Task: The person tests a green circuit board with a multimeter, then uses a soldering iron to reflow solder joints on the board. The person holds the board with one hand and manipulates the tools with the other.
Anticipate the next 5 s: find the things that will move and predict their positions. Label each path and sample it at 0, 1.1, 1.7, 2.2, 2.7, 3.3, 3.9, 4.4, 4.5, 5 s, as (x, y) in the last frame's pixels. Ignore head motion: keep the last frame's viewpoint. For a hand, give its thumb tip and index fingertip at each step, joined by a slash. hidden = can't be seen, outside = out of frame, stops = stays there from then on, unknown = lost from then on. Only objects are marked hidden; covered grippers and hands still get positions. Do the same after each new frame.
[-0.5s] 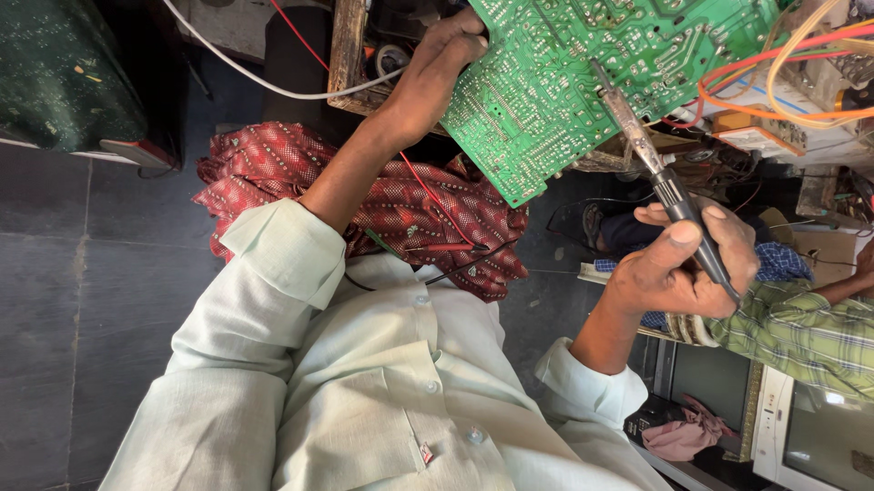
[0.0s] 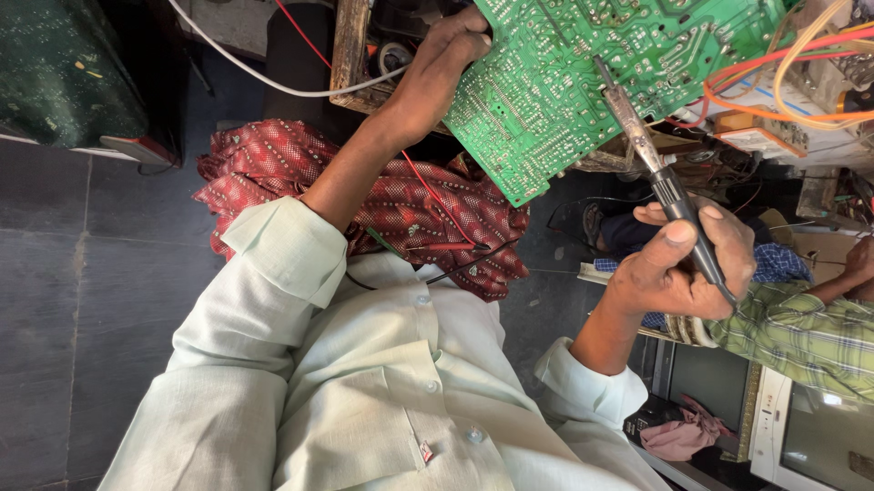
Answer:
black-handled soldering iron: (664, 177) (668, 185) (657, 161) (652, 150) (658, 157) (645, 156) (647, 157) (647, 162) (643, 165) (626, 168)
left hand: (479, 44)/(499, 49) (483, 47)/(506, 48) (487, 44)/(499, 53) (488, 44)/(497, 55) (489, 45)/(497, 56) (490, 45)/(480, 63) stops
right hand: (688, 222)/(714, 210) (694, 229)/(717, 218) (688, 207)/(711, 194) (681, 198)/(705, 184) (688, 203)/(712, 189) (674, 201)/(698, 185) (676, 204)/(702, 187) (678, 208)/(701, 193) (675, 212)/(699, 196) (651, 212)/(677, 194)

